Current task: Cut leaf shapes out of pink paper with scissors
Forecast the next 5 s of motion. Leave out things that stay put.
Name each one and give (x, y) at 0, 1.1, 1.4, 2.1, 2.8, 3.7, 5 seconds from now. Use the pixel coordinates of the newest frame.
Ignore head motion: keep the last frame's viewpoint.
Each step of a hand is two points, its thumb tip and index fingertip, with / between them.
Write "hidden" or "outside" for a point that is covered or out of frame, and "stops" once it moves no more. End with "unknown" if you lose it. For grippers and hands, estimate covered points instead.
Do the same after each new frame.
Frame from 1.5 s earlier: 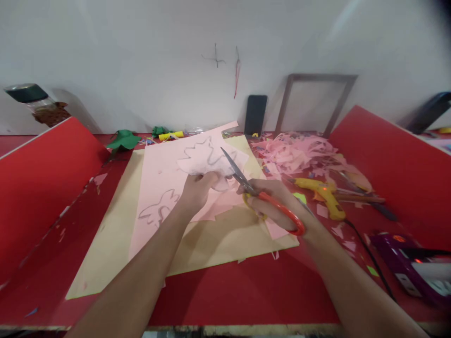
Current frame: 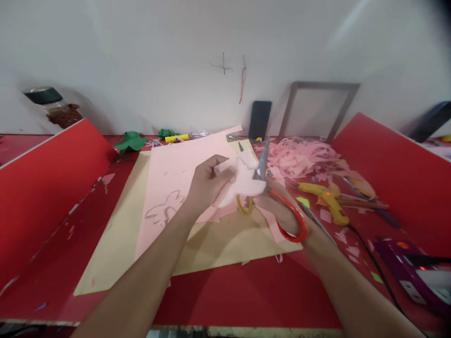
scissors with red and yellow handles: (266, 186) (262, 177) (261, 175) (267, 189) (265, 190) (261, 195) (259, 191)
pink paper leaf shape with pencil outline: (238, 180) (244, 186) (252, 187) (242, 181) (238, 183) (229, 191) (231, 183)
left hand: (238, 167)/(233, 169) (246, 172)/(233, 184) (253, 175)/(239, 185) (243, 168)/(233, 181) (236, 173)/(229, 181) (227, 176)/(221, 183) (226, 171)/(222, 181)

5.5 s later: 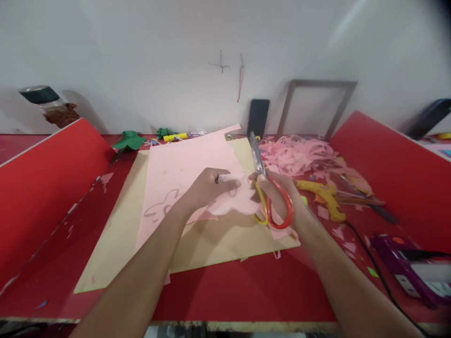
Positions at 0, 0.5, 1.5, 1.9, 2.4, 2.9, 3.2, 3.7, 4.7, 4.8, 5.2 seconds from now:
scissors with red and yellow handles: (263, 178) (284, 168) (284, 169) (267, 176) (263, 179) (266, 169) (262, 174) (250, 188) stops
pink paper leaf shape with pencil outline: (237, 193) (250, 189) (245, 181) (231, 158) (235, 163) (228, 149) (226, 142) stops
left hand: (241, 185)/(231, 193) (248, 200)/(246, 184) (247, 188)/(232, 190) (235, 178)/(224, 180) (227, 170)/(225, 172) (230, 163)/(228, 170) (227, 160)/(225, 167) (229, 158)/(224, 165) (236, 160)/(229, 167) (234, 160)/(229, 166) (231, 160)/(225, 166)
right hand: (253, 176)/(257, 189) (264, 175)/(270, 170) (268, 174)/(273, 169) (250, 181)/(257, 176) (248, 185)/(254, 183) (251, 178)/(257, 172) (269, 175)/(250, 177) (241, 196)/(237, 190) (242, 197)/(238, 190) (242, 196)/(238, 190) (246, 201)/(240, 192)

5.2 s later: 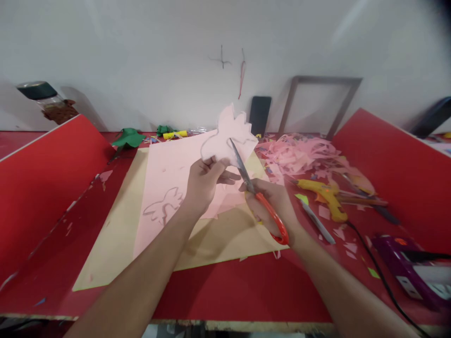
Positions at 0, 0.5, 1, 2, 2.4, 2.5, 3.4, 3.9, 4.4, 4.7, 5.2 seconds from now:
pink paper leaf shape with pencil outline: (229, 138) (228, 138) (223, 144) (218, 149) (218, 141) (219, 142) (235, 152) (232, 158) stops
left hand: (231, 158)/(225, 164) (231, 159)/(226, 164) (222, 152)/(216, 156) (226, 159)/(221, 167) (220, 153)/(214, 162) (221, 153)/(215, 162) (238, 168)/(226, 181) (229, 174)/(220, 181) (230, 174)/(218, 183) (229, 174)/(218, 183) (224, 158)/(217, 172)
right hand: (246, 200)/(240, 191) (248, 201)/(240, 191) (246, 199)/(238, 195) (247, 197)/(240, 193) (233, 202)/(236, 195) (237, 201)/(234, 192) (247, 186)/(240, 189) (243, 194)/(239, 197) (240, 198)/(238, 197) stops

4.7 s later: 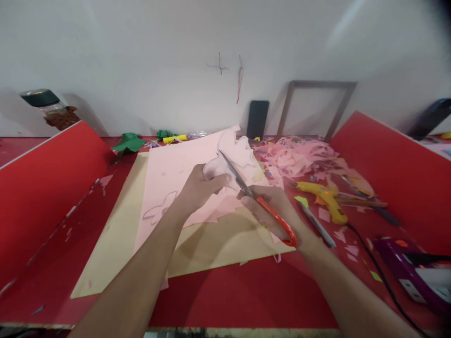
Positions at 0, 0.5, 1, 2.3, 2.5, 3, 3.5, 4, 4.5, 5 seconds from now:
pink paper leaf shape with pencil outline: (230, 163) (232, 163) (234, 164) (242, 166) (242, 166) stops
left hand: (228, 177)/(217, 186) (222, 162)/(217, 175) (231, 167)/(225, 182) (239, 168)/(228, 182) (239, 167)/(229, 182) (242, 171)/(232, 185) (246, 174)/(232, 191) (239, 169)/(231, 180) (246, 175)/(234, 185) (244, 174)/(234, 185)
right hand: (237, 201)/(238, 203) (238, 200)/(240, 202) (248, 199)/(247, 211) (243, 198)/(237, 196) (245, 198)/(240, 197) (245, 197)/(245, 203) (244, 200)/(248, 206) (244, 198)/(239, 194) (243, 198)/(239, 196) (241, 200)/(238, 199)

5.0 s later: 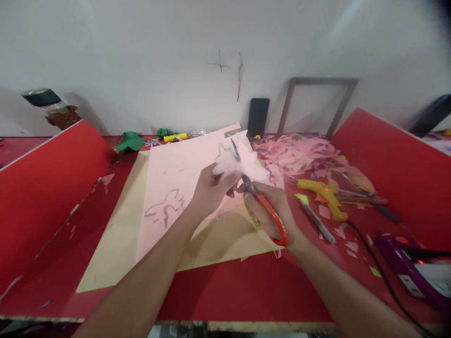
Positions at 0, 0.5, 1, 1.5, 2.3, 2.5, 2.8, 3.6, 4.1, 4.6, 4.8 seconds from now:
pink paper leaf shape with pencil outline: (241, 161) (241, 163) (248, 171) (255, 175) (255, 174) (253, 172) (247, 173) (238, 194) (237, 195) (235, 191) (235, 191)
left hand: (244, 171)/(234, 182) (229, 158)/(222, 174) (239, 163)/(229, 177) (245, 168)/(232, 181) (242, 167)/(232, 179) (240, 166)/(230, 179) (235, 163)/(228, 173) (235, 172)/(225, 181) stops
right hand: (241, 197)/(238, 197) (239, 197)/(239, 199) (241, 199)/(240, 208) (238, 194)/(250, 212) unknown

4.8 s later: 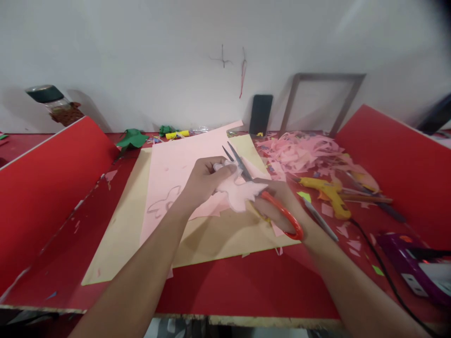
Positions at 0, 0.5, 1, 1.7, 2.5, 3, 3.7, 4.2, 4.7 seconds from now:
scissors with red and yellow handles: (258, 188) (257, 185) (262, 182) (268, 177) (264, 179) stops
pink paper leaf shape with pencil outline: (237, 188) (248, 186) (248, 185) (252, 183) (249, 203) (246, 192) (235, 187) (217, 205) (217, 213)
small pink paper leaf cutout: (164, 204) (164, 204) (164, 204) (164, 204) (164, 204) (164, 204) (171, 204) (173, 204) (166, 194)
left hand: (237, 166)/(226, 180) (244, 163)/(234, 177) (244, 165)/(232, 179) (240, 164)/(232, 177) (251, 188)/(246, 192) (246, 178)/(238, 178) (186, 181)/(185, 174) (167, 208)/(160, 208) (164, 197)/(163, 190)
right hand: (254, 203)/(252, 203) (248, 198)/(244, 197) unknown

